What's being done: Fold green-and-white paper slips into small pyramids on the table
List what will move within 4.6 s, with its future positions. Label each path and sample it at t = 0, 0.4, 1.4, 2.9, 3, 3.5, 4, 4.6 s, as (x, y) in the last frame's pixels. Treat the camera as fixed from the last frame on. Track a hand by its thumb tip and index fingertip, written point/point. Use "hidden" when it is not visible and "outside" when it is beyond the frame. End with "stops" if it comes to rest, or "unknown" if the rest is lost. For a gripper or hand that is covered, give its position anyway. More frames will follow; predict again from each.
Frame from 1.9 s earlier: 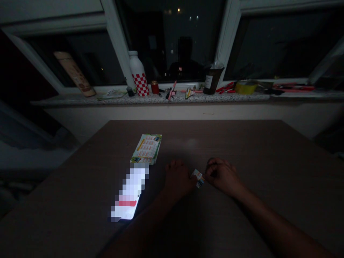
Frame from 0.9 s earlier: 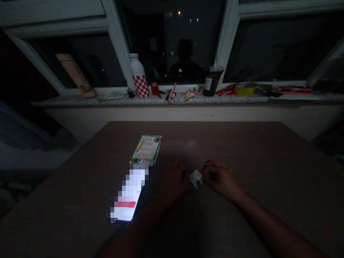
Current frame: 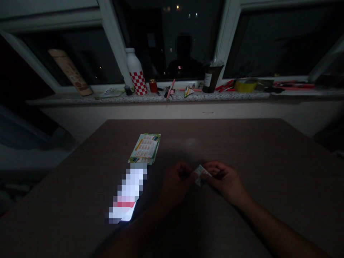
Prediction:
small folded green-and-white paper slip: (200, 175) (200, 177) (202, 172) (203, 182) (203, 182) (204, 184) (200, 178) (200, 176)
left hand: (197, 175)/(191, 174) (199, 178)/(187, 176) (197, 175)/(200, 167) (196, 187)/(196, 184) (196, 186)/(197, 182) (196, 190)/(203, 182) (196, 182)/(198, 183) (194, 176)/(192, 176)
right hand: (202, 175)/(203, 169) (203, 176)/(206, 169) (205, 176)/(204, 164) (211, 177)/(204, 179) (212, 180)/(204, 180) (212, 187)/(202, 182) (208, 184)/(203, 184) (206, 176)/(207, 180)

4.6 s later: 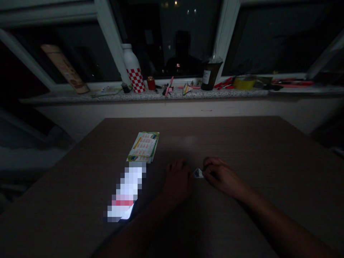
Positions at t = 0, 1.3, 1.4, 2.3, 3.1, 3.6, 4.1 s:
small folded green-and-white paper slip: (198, 174) (199, 174) (199, 175) (198, 173) (200, 180) (203, 183) (198, 182)
left hand: (192, 174)/(191, 174) (193, 175)/(197, 168) (194, 177)/(199, 169) (197, 179)/(199, 170) (196, 183)/(199, 186) (197, 186)/(204, 185) (195, 186)/(198, 188)
right hand: (205, 173)/(205, 178) (203, 171)/(207, 176) (203, 171)/(207, 176) (204, 174)/(199, 174) (204, 183)/(201, 183) (205, 186)/(216, 190) (205, 187)/(199, 185)

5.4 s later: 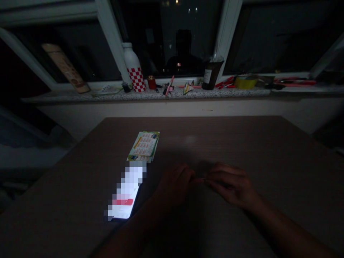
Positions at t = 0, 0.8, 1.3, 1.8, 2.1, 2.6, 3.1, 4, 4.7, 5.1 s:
small folded green-and-white paper slip: (200, 179) (205, 173) (204, 173) (204, 173) (208, 175) (206, 184) (204, 188) (202, 180) (204, 174) (204, 175)
left hand: (200, 181)/(193, 181) (198, 184)/(201, 176) (197, 181)/(200, 178) (197, 179)/(199, 177) (198, 181)/(202, 179) (202, 183)/(200, 175) (201, 181)/(199, 181) (198, 176)/(200, 178) (201, 184)/(200, 178) (198, 182)/(200, 182)
right hand: (210, 183)/(206, 183) (204, 177)/(203, 171) (204, 178)/(200, 171) (206, 176)/(200, 170) (204, 175)/(202, 167) (203, 181)/(200, 178) (204, 188)/(199, 182) (202, 185)/(201, 192) (205, 179)/(201, 176) (204, 181)/(200, 173)

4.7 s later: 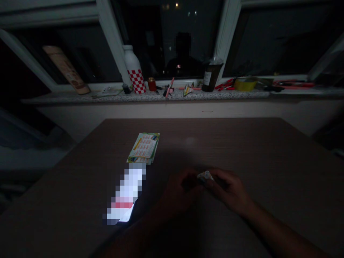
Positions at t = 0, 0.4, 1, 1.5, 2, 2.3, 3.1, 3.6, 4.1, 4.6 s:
left hand: (202, 187)/(201, 180) (199, 185)/(201, 184) (198, 183)/(200, 185) (201, 183)/(200, 173) (195, 176)/(197, 177) (196, 176)/(197, 178) (197, 177)/(198, 178) (195, 175)/(196, 175) (197, 178)/(197, 175) (197, 179)/(197, 177)

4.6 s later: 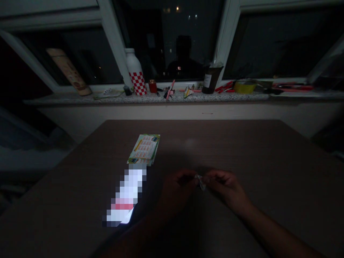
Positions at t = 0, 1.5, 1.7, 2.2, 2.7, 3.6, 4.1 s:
small folded green-and-white paper slip: (201, 182) (201, 184) (203, 185) (204, 188) (204, 192) (198, 184) (201, 184)
left hand: (198, 181)/(198, 178) (198, 181)/(199, 183) (201, 185)/(202, 188) (203, 186)/(204, 190) (201, 184)/(201, 188) (192, 175)/(195, 180) (197, 186)/(197, 187)
right hand: (204, 179)/(203, 184) (204, 184)/(204, 185) (204, 186)/(206, 188) (207, 188)/(212, 194) (205, 189)/(212, 200) (204, 189)/(200, 187) (203, 187)/(202, 191)

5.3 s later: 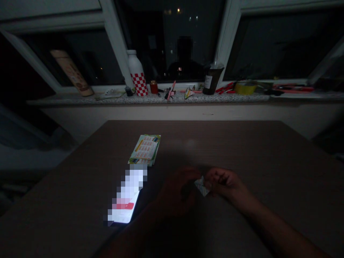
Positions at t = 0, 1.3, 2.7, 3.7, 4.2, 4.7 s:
small folded green-and-white paper slip: (202, 186) (202, 199) hidden (203, 183) stops
left hand: (196, 191)/(201, 181) (201, 187)/(197, 202) (197, 192)/(197, 193) (197, 187)/(201, 187) (198, 181)/(204, 182) (195, 185)/(198, 169)
right hand: (205, 183)/(206, 184) (204, 192)/(209, 204) (206, 196)/(200, 197) (208, 184)/(207, 185) (206, 180)/(204, 181) (207, 179)/(203, 171)

